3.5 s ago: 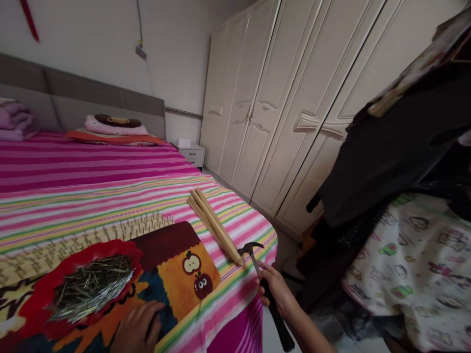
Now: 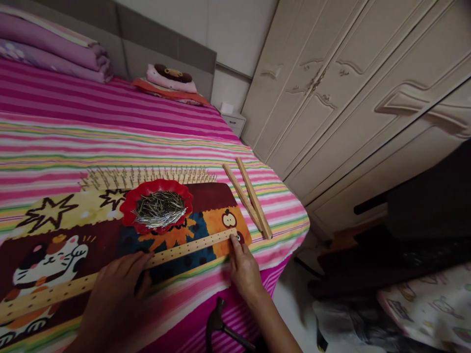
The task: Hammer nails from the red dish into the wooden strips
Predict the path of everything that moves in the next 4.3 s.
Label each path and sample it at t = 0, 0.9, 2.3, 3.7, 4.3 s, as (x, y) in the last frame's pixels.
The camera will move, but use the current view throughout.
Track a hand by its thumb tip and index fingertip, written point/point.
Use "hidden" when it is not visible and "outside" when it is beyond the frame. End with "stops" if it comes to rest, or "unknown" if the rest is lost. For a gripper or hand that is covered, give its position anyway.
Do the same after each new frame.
wooden strip with rows of holes: (146, 263) (134, 267) (129, 271) (143, 267) (142, 266)
left hand: (146, 272)/(150, 255) (146, 273)/(151, 256) (147, 272)/(154, 255) (50, 298)/(48, 293) (48, 299)/(49, 290)
right hand: (235, 255)/(232, 232) (219, 271)/(213, 243) (186, 286)/(179, 256) (169, 294)/(162, 262) (154, 303)/(146, 270)

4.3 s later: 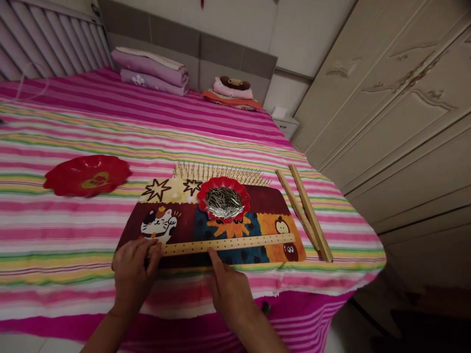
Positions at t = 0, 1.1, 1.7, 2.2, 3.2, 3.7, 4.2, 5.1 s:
claw hammer with black grip: (266, 308) (266, 308) (266, 308) (266, 308) (266, 308) (266, 308) (274, 342) (310, 333)
wooden strip with rows of holes: (209, 245) (212, 245) (216, 246) (211, 247) (212, 248) (210, 247) (211, 249) (227, 240)
left hand: (158, 247)/(157, 241) (158, 248)/(157, 242) (132, 246)/(140, 238) (111, 252)/(137, 240) (110, 254)/(135, 241) (118, 254)/(135, 242) (197, 251)/(196, 237) (207, 246)/(208, 236)
right hand: (217, 279)/(212, 249) (196, 287)/(187, 253) (185, 287)/(175, 252) (170, 286)/(163, 254) (148, 289)/(137, 258) (189, 307)/(179, 305) outside/(278, 349) outside/(315, 345)

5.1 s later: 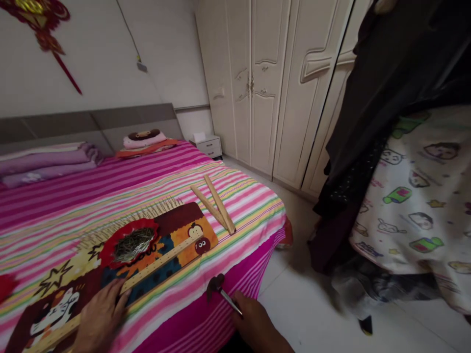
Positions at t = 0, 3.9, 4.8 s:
claw hammer with black grip: (232, 303) (210, 296) (210, 296)
wooden strip with rows of holes: (132, 280) (100, 304) (100, 304)
small steel nail: hidden (141, 246) (182, 249)
left hand: (123, 299)/(128, 288) (142, 247)/(148, 245) (180, 249)/(184, 249)
right hand: (239, 312)/(231, 310) (209, 304)/(210, 306) (211, 304)/(209, 308)

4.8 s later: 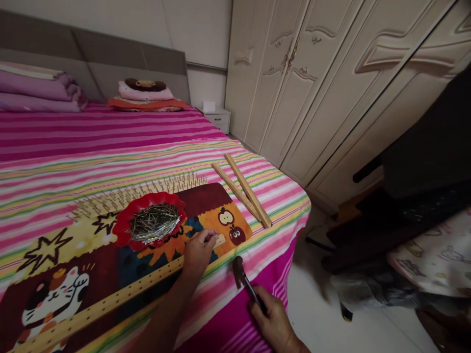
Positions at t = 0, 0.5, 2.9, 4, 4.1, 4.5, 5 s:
left hand: (215, 235)/(216, 236) (215, 235)/(217, 234) (160, 231)/(162, 236) (203, 246)/(205, 243) (205, 243)/(208, 239) (208, 238)/(211, 235) (210, 239)/(213, 238)

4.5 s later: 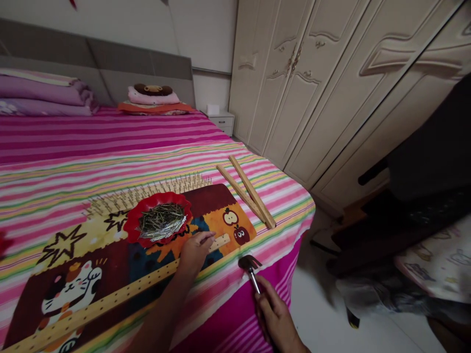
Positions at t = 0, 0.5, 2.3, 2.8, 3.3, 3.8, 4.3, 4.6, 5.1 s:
claw hammer with black grip: (256, 285) (256, 287) (252, 286) (251, 286) (251, 283) (251, 284) (251, 285) (252, 285) (228, 259)
small steel nail: hidden hidden hidden (165, 225) (196, 247) (204, 241) (207, 240) (208, 242) (209, 244)
left hand: (214, 237)/(216, 234) (215, 238)/(218, 237) (173, 226)/(175, 230) (169, 225)/(169, 224) (197, 253)/(199, 245) (205, 240)/(207, 237) (209, 240)/(211, 238) (208, 241)/(209, 242) (208, 243)/(210, 245)
right hand: (258, 293)/(254, 277) (258, 294)/(253, 279) (254, 293)/(250, 275) (254, 294)/(250, 275) (253, 293)/(248, 274) (254, 292)/(249, 274) (253, 293)/(249, 274) (255, 294)/(250, 275) (230, 267)/(224, 249)

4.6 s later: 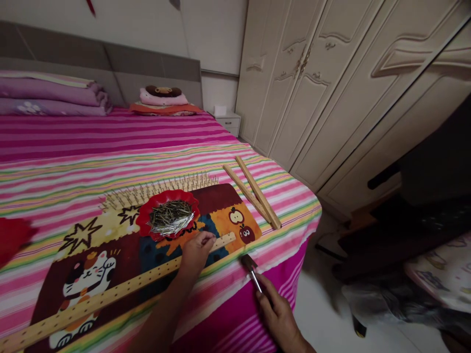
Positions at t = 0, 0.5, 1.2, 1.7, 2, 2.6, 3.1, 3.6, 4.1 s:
claw hammer with black grip: (257, 283) (235, 255) (249, 274) (257, 284) stops
small steel nail: hidden hidden hidden hidden hidden (165, 228) (183, 237) (198, 244) hidden
left hand: (215, 238)/(215, 239) (214, 240)/(217, 242) (212, 241)/(215, 238) (166, 229)/(170, 230) (163, 227)/(164, 232) (169, 228)/(165, 230) (181, 250)/(183, 249) (193, 248)/(197, 247) (202, 235)/(195, 242)
right hand: (259, 292)/(255, 273) (237, 263)/(231, 245) unknown

